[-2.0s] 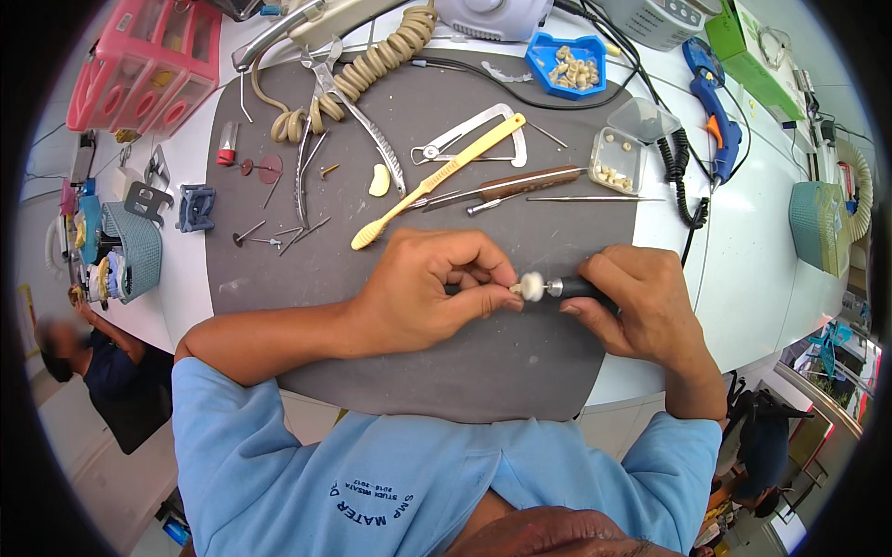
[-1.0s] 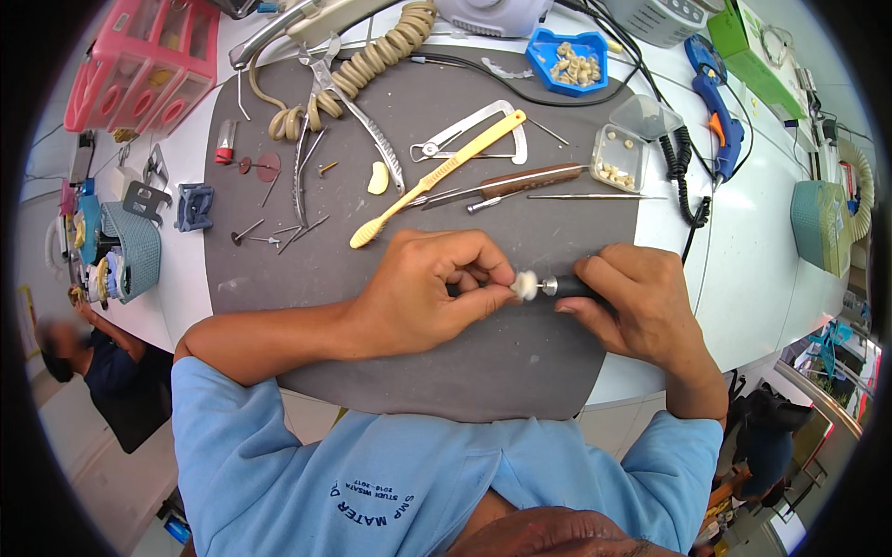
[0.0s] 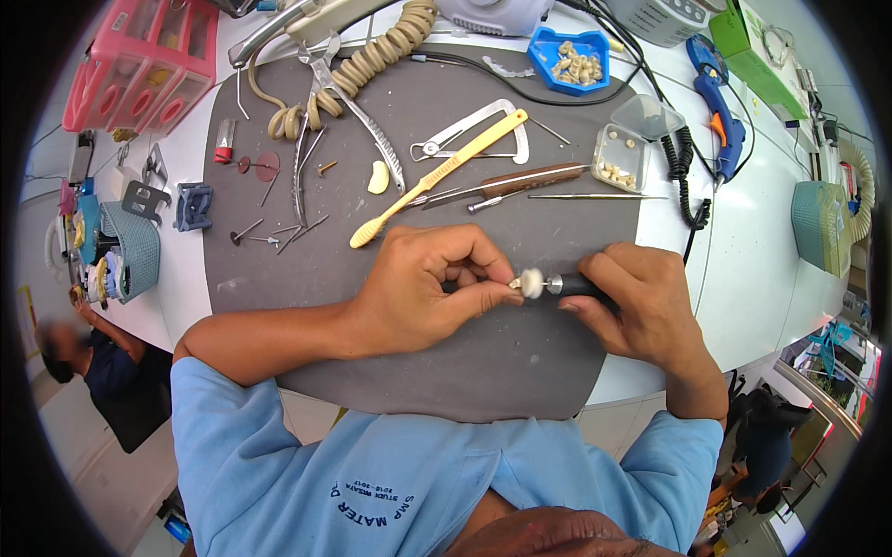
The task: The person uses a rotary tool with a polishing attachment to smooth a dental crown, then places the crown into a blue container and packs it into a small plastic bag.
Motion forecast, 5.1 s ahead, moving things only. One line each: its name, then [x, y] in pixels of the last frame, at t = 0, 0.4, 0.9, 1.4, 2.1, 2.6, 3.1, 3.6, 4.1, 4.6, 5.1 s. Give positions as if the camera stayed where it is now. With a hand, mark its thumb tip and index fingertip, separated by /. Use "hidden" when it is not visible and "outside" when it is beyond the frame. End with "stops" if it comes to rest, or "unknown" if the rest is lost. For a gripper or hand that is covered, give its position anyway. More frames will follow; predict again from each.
black rotary handpiece with white polishing wheel: [574, 284] [574, 282] [571, 278] [571, 278] [571, 276] [543, 254] [544, 235] [545, 165] [564, 216] [587, 240] [570, 254]
small ivory dental crown: [514, 283] [514, 282] [514, 283] [508, 141] [508, 141] hidden hidden hidden hidden [499, 249] [508, 251]
left hand: [499, 290]/[494, 282] [497, 291]/[493, 281] [497, 292]/[492, 285] [498, 291]/[491, 281] [508, 255]/[511, 245] [561, 127]/[554, 107] [554, 94]/[546, 83] [513, 183]/[522, 159] [494, 243]/[505, 223] [501, 272]/[505, 243] [506, 273]/[506, 246]
right hand: [558, 306]/[592, 285] [558, 305]/[592, 282] [555, 300]/[591, 280] [555, 300]/[589, 280] [566, 295]/[601, 280] [543, 274]/[572, 253] [543, 262]/[564, 232] [541, 189]/[553, 184] [558, 239]/[576, 227] [571, 255]/[604, 249] [556, 271]/[592, 264]

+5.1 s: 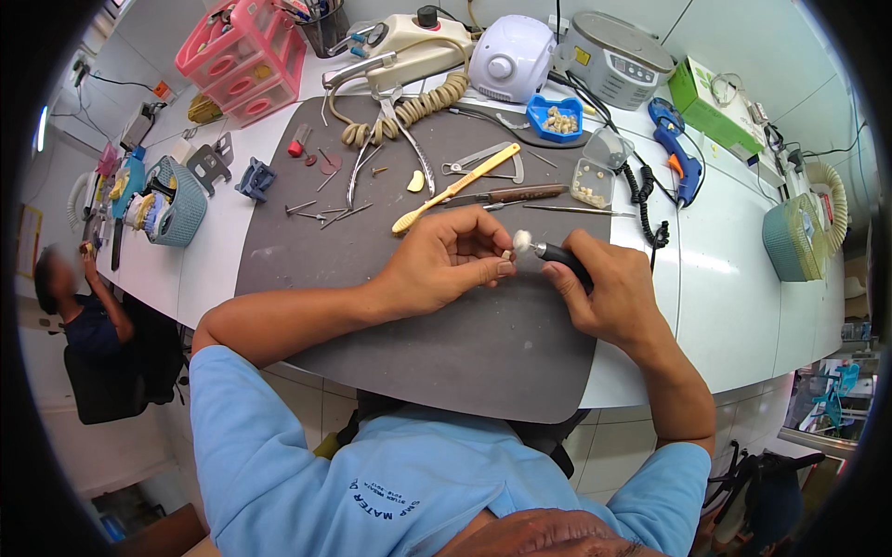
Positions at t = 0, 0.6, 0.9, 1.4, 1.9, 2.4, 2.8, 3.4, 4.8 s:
right hand: [545, 268]/[575, 265] [540, 274]/[570, 267] [539, 276]/[572, 267] [536, 278]/[569, 267] [534, 279]/[564, 267] [535, 278]/[562, 265] [540, 276]/[569, 264] [540, 286]/[571, 274] unknown

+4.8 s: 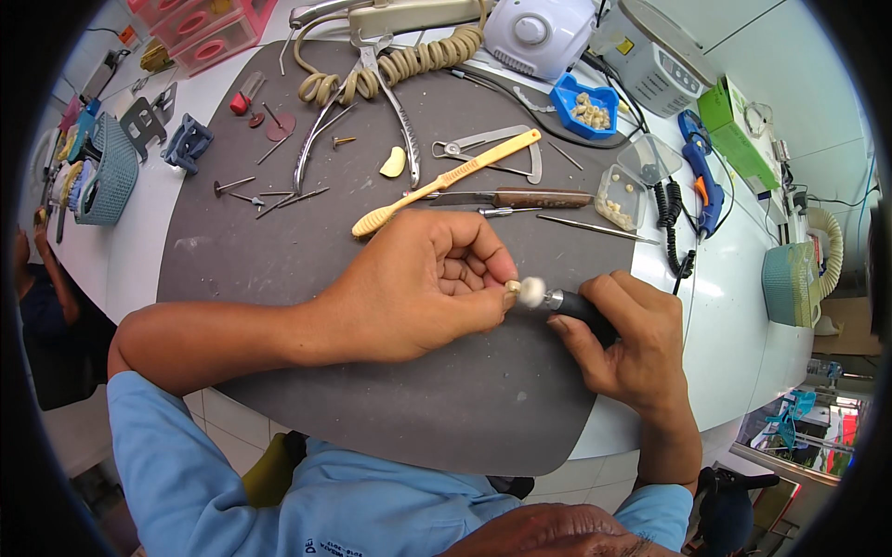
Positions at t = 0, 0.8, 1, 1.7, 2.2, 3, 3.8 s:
left hand: [510, 302]/[505, 283] [508, 302]/[503, 284] [508, 304]/[503, 284] [502, 312]/[502, 293] [499, 317]/[503, 296] [503, 310]/[493, 293] [502, 311]/[493, 298]

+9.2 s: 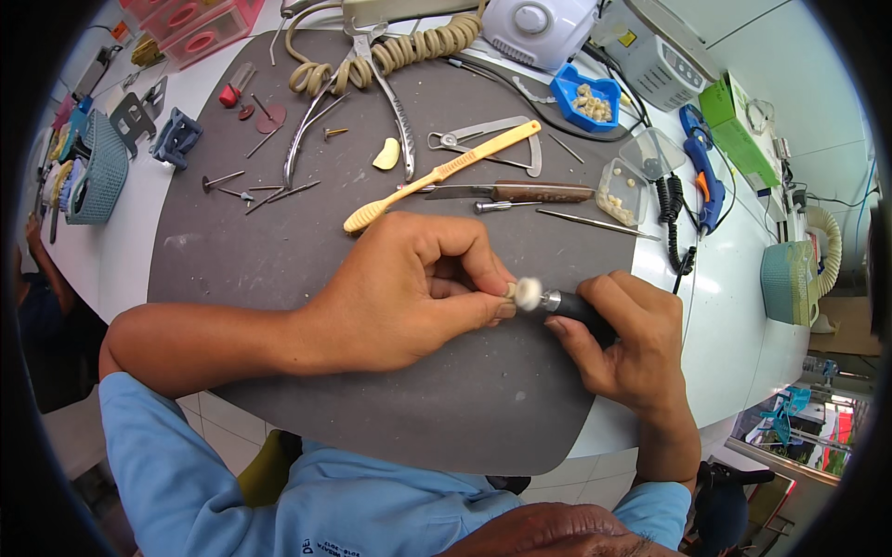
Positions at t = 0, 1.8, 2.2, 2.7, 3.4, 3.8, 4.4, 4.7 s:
left hand: [501, 310]/[494, 298] [499, 314]/[491, 301] [498, 313]/[492, 302] [499, 312]/[493, 300] [505, 305]/[510, 284] [503, 309]/[504, 288] [503, 312]/[496, 293] [505, 313]/[496, 293]

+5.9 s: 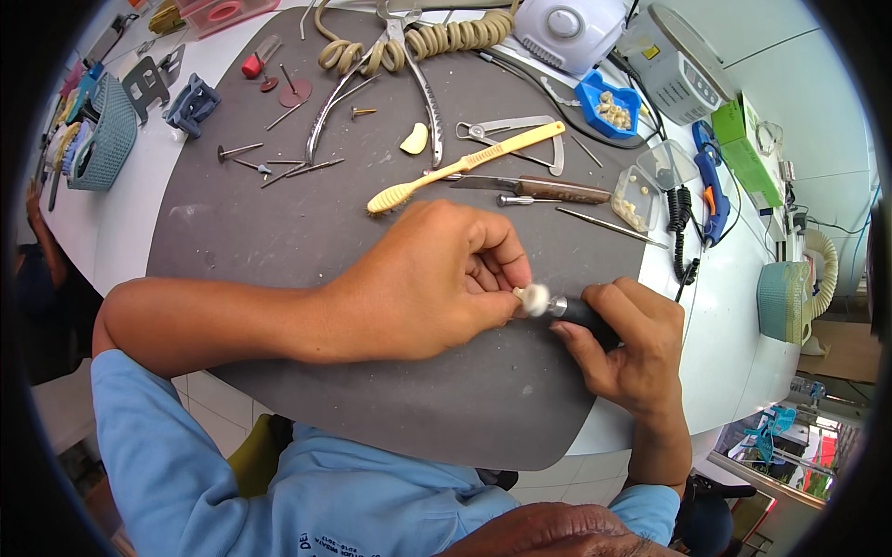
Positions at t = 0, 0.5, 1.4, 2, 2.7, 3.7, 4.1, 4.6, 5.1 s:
black rotary handpiece with white polishing wheel: [578, 311] [591, 295] [600, 269] [595, 263] [593, 262] [586, 293] [583, 295] [572, 296] [570, 294]
small ivory dental crown: [519, 292] [519, 275] [507, 279] [510, 264] [510, 263] [521, 281] [522, 282] [519, 280] [517, 276]
left hand: [516, 308]/[510, 288] [512, 291]/[513, 275] [502, 284]/[505, 269] [501, 278]/[508, 258] [498, 269]/[515, 252] [514, 295]/[514, 274] [515, 295]/[516, 277] [516, 289]/[513, 278] [516, 286]/[512, 275]
right hand: [553, 328]/[588, 315] [563, 305]/[596, 301] [582, 280]/[600, 284] [582, 274]/[601, 282] [580, 277]/[597, 279] [569, 301]/[589, 291] [558, 307]/[585, 292] [545, 313]/[579, 293] [541, 316]/[577, 291]

